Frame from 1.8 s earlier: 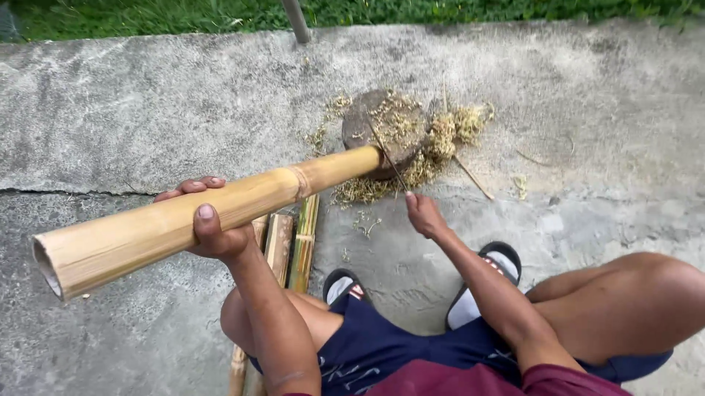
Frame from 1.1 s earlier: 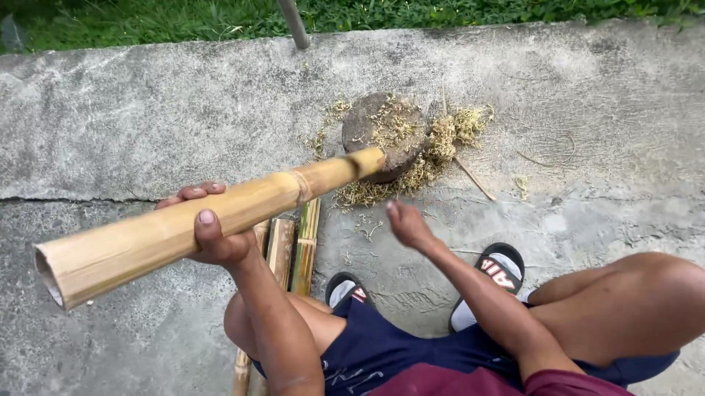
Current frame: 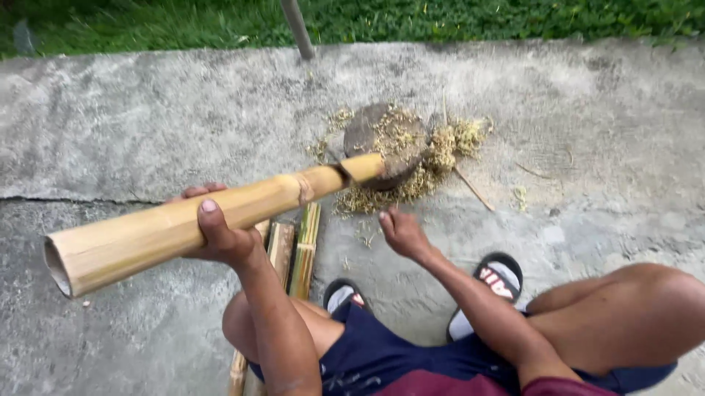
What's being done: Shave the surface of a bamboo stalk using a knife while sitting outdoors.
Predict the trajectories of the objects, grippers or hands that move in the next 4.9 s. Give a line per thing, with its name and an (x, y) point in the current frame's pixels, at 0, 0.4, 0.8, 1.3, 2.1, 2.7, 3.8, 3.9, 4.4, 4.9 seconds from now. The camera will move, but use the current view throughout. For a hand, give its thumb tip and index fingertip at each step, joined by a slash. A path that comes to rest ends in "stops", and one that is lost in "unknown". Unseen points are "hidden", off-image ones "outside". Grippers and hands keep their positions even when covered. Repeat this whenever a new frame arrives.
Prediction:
knife: (357, 184) (361, 181) (357, 185) (383, 177) (395, 175) (351, 181) (380, 183) (350, 183) (390, 180) (365, 179)
left hand: (206, 204)/(170, 200) (204, 206)/(167, 201) (202, 208)/(168, 201) (195, 202)/(163, 201) (198, 197)/(171, 196) (198, 200)/(178, 196) (189, 198)/(179, 199) (189, 200)/(174, 202) (192, 201)/(171, 203) (192, 195)/(174, 200)
right hand: (382, 210)/(391, 224) (393, 212)/(398, 224) (384, 213)/(389, 229) (391, 204)/(391, 220) (407, 192)/(409, 214) (380, 216)/(386, 222) (395, 208)/(397, 226) (381, 211)/(383, 218) (394, 208)/(395, 226) (382, 209)/(385, 226)

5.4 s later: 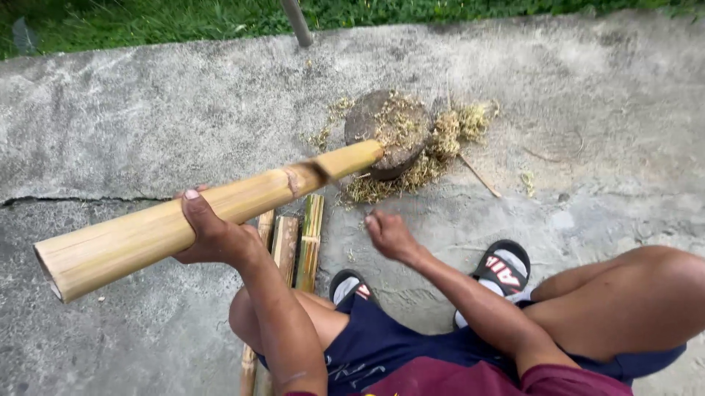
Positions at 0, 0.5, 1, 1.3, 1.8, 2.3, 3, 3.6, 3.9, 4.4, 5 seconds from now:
thick pale bamboo stalk: (225, 204) (225, 205) (226, 205) (224, 207) (232, 195) (239, 200) (238, 198) (233, 202) (231, 203) (237, 205) (226, 203)
knife: (338, 187) (391, 173) (370, 178) (393, 174) (404, 181) (386, 171) (358, 180) (373, 177) (392, 171) (397, 183) (347, 178)
left hand: (189, 196)/(168, 203) (189, 195)/(179, 199) (188, 197)/(175, 202) (185, 199)/(174, 203) (199, 196)/(174, 195) (211, 195)/(179, 194) (208, 191)/(177, 199) (206, 194)/(180, 201) (204, 196)/(165, 205) (209, 198)/(171, 195) (199, 198)/(175, 195)
right hand: (369, 220)/(375, 224) (399, 194)/(402, 206) (393, 193)/(398, 208) (405, 195)/(411, 216) (410, 199)/(411, 214) (392, 191)/(396, 200) (377, 215)/(378, 215) (394, 193)/(391, 212) (404, 189)/(406, 208) (407, 192)/(409, 215) (381, 196)/(386, 200)

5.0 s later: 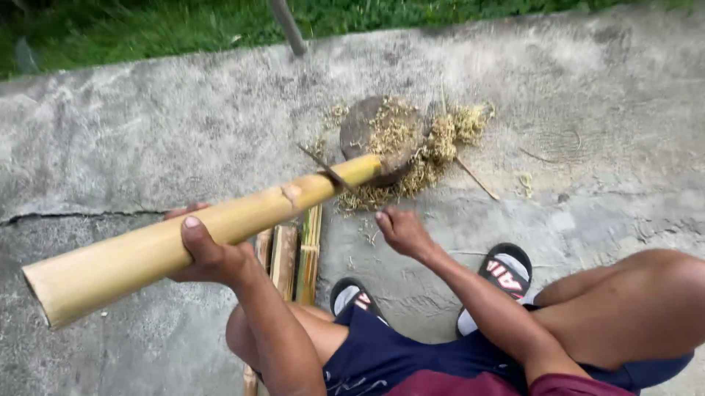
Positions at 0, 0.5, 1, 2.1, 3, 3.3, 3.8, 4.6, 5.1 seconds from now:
knife: (347, 185) (381, 176) (393, 180) (393, 173) (358, 184) (362, 185) (382, 174) (391, 179) (387, 175)
left hand: (191, 222)/(169, 218) (192, 226)/(149, 223) (200, 228)/(155, 223) (196, 226)/(153, 220) (191, 229)/(147, 228) (192, 228)/(153, 223) (186, 230)/(161, 228) (183, 227)/(162, 227) (179, 229)/(149, 229)
right hand: (382, 202)/(387, 206) (391, 203)/(400, 222) (408, 195)/(412, 218) (406, 190)/(412, 214) (384, 211)/(393, 222) (387, 202)/(389, 211) (388, 198)/(395, 218) (397, 194)/(402, 211) (396, 194)/(402, 216)

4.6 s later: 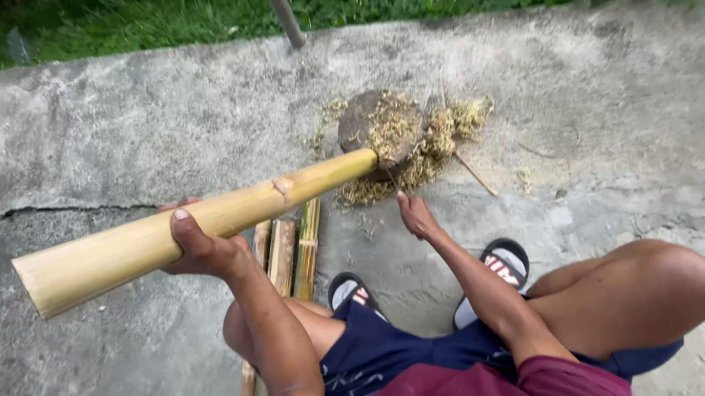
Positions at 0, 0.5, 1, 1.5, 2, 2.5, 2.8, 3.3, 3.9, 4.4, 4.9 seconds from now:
thick pale bamboo stalk: (211, 219) (207, 216) (210, 216) (214, 217) (210, 212) (209, 214) (207, 210) (205, 208) (205, 209) (212, 198) (212, 207)
knife: (389, 172) (385, 167) (381, 170) (347, 183) (342, 186) (365, 170) (342, 179) (362, 170) (369, 166) (391, 162) (391, 172)
left hand: (180, 217)/(157, 216) (176, 218)/(144, 218) (180, 222)/(133, 219) (183, 220)/(140, 214) (174, 207)/(144, 220) (174, 210)/(145, 220) (167, 205)/(136, 221) (164, 205)/(129, 220) (169, 201)/(136, 215) (196, 204)/(153, 193) (193, 207)/(147, 197)
right hand: (395, 186)/(400, 203) (394, 186)/(400, 209) (395, 191)/(399, 212) (381, 198)/(386, 207) (371, 205)/(378, 214) (378, 194)/(384, 204) (373, 200)/(381, 220) (375, 203)/(381, 209) (384, 196)/(389, 217) (402, 194)/(399, 203) (398, 197)/(406, 189)

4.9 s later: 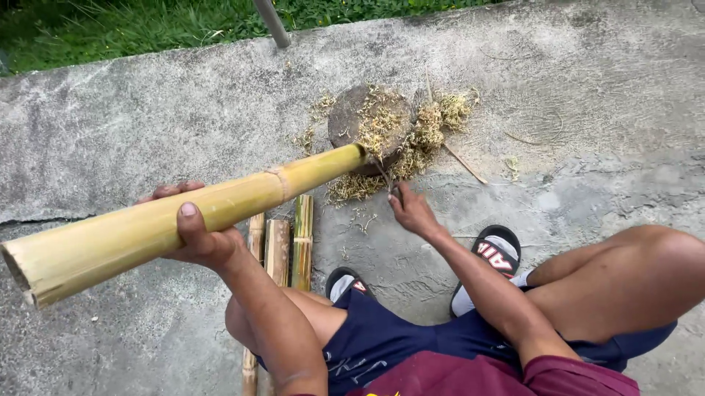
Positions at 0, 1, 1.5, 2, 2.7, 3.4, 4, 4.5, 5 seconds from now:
knife: (381, 171) (353, 176) (348, 175) (380, 170) (348, 176) (346, 180) (377, 169) (356, 171) (339, 180)
left hand: (184, 207)/(138, 200) (192, 213)/(147, 207) (179, 212)/(140, 211) (177, 215)/(138, 212) (171, 208)/(137, 210) (173, 206)/(140, 210) (174, 210)/(149, 209) (171, 207)/(151, 210) (172, 207)/(156, 210)
right hand: (389, 195)/(396, 187) (373, 196)/(381, 199) (367, 206)/(373, 199) (386, 196)/(391, 197) (366, 207)/(373, 201) (369, 208)/(375, 208) (384, 192)/(393, 192) (375, 195)/(384, 192) (364, 214)/(373, 210)

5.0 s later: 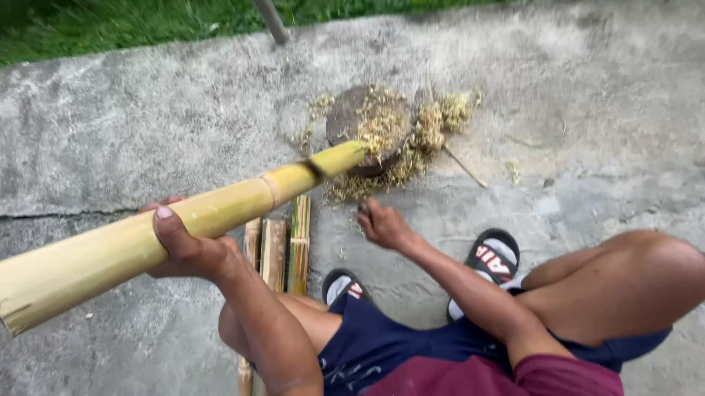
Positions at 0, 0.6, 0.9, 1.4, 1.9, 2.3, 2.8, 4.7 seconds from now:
thick pale bamboo stalk: (198, 219) (193, 220) (193, 221) (190, 222) (193, 222) (195, 219) (194, 220) (233, 318)
knife: (334, 184) (374, 171) (376, 172) (371, 171) (335, 186) (334, 188) (329, 184) hidden
left hand: (161, 214)/(145, 215) (165, 215)/(146, 214) (160, 216)/(139, 219) (155, 215)/(139, 221) (160, 213)/(145, 218) (163, 212)/(143, 219) (160, 211)/(142, 220) (240, 316)/(224, 305)
right hand: (359, 218)/(368, 214) (379, 202)/(386, 201) (378, 200)/(381, 198) (376, 200)/(384, 203) (362, 212)/(369, 211) (363, 214)/(370, 211) (351, 219)/(359, 213) unknown

